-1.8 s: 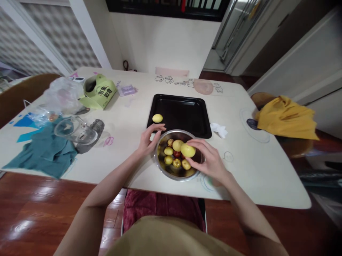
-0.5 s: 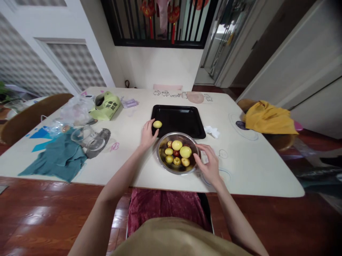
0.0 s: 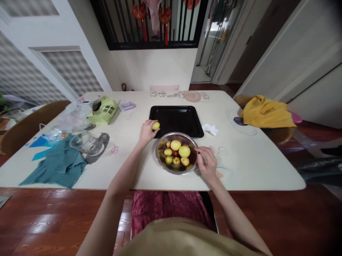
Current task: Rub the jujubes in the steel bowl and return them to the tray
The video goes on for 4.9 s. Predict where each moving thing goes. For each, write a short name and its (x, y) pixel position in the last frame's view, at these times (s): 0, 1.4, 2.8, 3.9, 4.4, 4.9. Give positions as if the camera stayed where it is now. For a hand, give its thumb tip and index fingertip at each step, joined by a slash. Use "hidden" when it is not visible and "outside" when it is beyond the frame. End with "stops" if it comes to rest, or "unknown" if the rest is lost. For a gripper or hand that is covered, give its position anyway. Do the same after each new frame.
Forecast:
oval yellow passion fruit: (156, 126) (174, 155) stops
left hand: (159, 128)/(158, 122) (176, 163)/(179, 153) (175, 162)/(180, 147) (173, 156)/(179, 146) (171, 149)/(175, 145) (169, 145)/(172, 146)
right hand: (199, 155)/(194, 151) (196, 157)/(190, 157) (193, 164)/(187, 156) (195, 163)/(189, 155) (198, 159)/(192, 154) (200, 157)/(193, 153)

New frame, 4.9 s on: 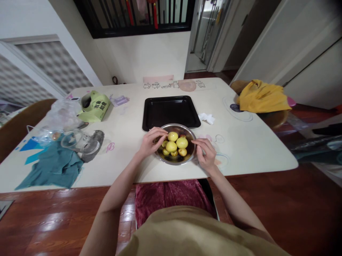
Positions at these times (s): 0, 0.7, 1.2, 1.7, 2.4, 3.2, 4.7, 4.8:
steel bowl: (176, 144) (176, 144) (175, 144) (171, 119) (163, 109) (174, 106) (176, 144) (176, 144)
round yellow passion fruit: (182, 142) (182, 142) (182, 142) (178, 117) (159, 111) (163, 118) (157, 118) (157, 118)
oval yellow passion fruit: (171, 146) (171, 146) (171, 146) (168, 121) (163, 120) (165, 123) stops
pale yellow passion fruit: (173, 136) (173, 136) (173, 136) (170, 113) stops
left hand: (165, 137)/(168, 137) (166, 138)/(169, 138) (171, 145)/(174, 132) (173, 131)/(168, 112) (167, 124)/(159, 109) (165, 127)/(162, 115) (152, 125)/(158, 115) (154, 128)/(162, 120)
right hand: (198, 146)/(191, 142) (192, 142)/(191, 138) (191, 145)/(190, 148) (187, 120)/(185, 121) (174, 103)/(173, 103) (182, 98)/(180, 98) (174, 126)/(175, 128) (179, 121)/(178, 124)

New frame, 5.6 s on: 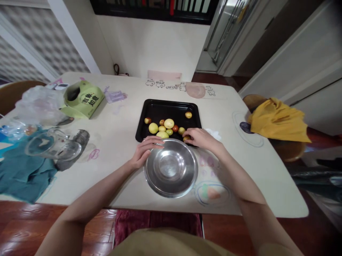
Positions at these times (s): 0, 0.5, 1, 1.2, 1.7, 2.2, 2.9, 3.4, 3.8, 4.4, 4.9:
mottled yellow-brown jujube: (188, 138) (182, 140) (169, 156) (168, 156) (161, 161) stops
yellow-brown jujube: (188, 114) (188, 114) (188, 114) (188, 114) (188, 116) (188, 118) (180, 127) (176, 136) (173, 144) (169, 155) (169, 155)
left hand: (150, 152)/(164, 149) (150, 151)/(163, 151) (150, 150)/(162, 152) (151, 150)/(162, 153) (151, 150)/(162, 154) (151, 150)/(162, 153) (151, 149)/(162, 154) (146, 148)/(158, 154) stops
right hand: (185, 140)/(182, 138) (181, 144)/(178, 140) (171, 162)/(166, 155) (170, 162)/(166, 155) (185, 125)/(179, 120) (191, 121)/(183, 113) (182, 129)/(175, 124) (163, 164)/(156, 162) (163, 165)/(156, 163) (178, 133)/(173, 131) (185, 136)/(182, 132)

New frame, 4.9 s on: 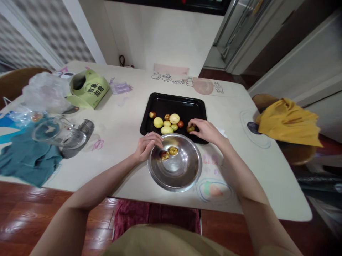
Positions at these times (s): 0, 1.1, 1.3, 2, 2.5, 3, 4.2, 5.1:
yellow-green jujube: (190, 128) (173, 162) (168, 171) stops
red and yellow jujube: (152, 114) (152, 114) (152, 114) (152, 114) (153, 114) (178, 143) (182, 156) (182, 156)
left hand: (153, 141)/(164, 149) (154, 142)/(163, 150) (154, 142)/(163, 150) (150, 121)/(155, 114) (152, 119)/(157, 111) (178, 147)/(183, 144) (173, 152)/(180, 147) (165, 146)/(169, 148)
right hand: (190, 132)/(187, 128) (171, 169)/(163, 175) (172, 168)/(164, 173) (190, 137)/(185, 137) (198, 139)/(191, 139) (197, 140)/(191, 140) (197, 138)/(191, 137) (180, 131)/(180, 126)

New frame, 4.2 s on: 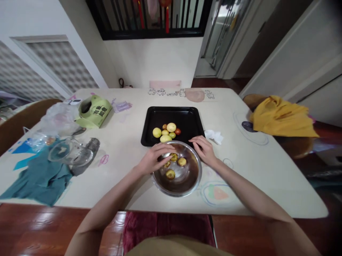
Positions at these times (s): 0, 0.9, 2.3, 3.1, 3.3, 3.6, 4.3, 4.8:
red-brown jujube: (178, 132) (179, 135) (174, 166) (181, 171) stops
left hand: (172, 158)/(178, 153) (164, 153)/(169, 155) stops
right hand: (193, 143)/(188, 143) (179, 138)/(178, 133) (177, 169)/(171, 169) (182, 134)/(178, 129) (176, 132)/(169, 124) (176, 131)/(170, 126) (179, 129)/(172, 122) (178, 132)/(173, 129)

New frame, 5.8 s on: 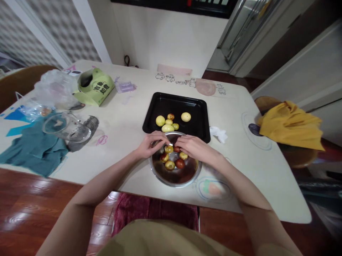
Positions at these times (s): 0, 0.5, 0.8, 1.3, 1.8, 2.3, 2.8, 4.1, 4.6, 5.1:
speckled orange-brown jujube: (170, 117) (170, 117) (170, 117) (171, 117) (170, 114) (172, 150) (175, 155) stops
small green jujube: (175, 127) (175, 127) (175, 127) (175, 127) (175, 127) (175, 127) (175, 127) (177, 127) (188, 138) (178, 167)
left hand: (166, 142)/(170, 146) (164, 140)/(169, 140) (170, 123)/(173, 117) (172, 118)/(174, 115) (171, 118)/(174, 114) (178, 155)/(182, 151) (175, 161)/(177, 159) (165, 152)/(169, 156) stops
right hand: (178, 147)/(177, 151) (186, 147)/(180, 145) (201, 151)/(189, 147) (201, 152)/(190, 146) (201, 153)/(190, 148) (201, 154)/(189, 149) (200, 154)/(188, 149) (177, 130)/(172, 126) (187, 143)/(181, 135) (178, 170)/(171, 169)

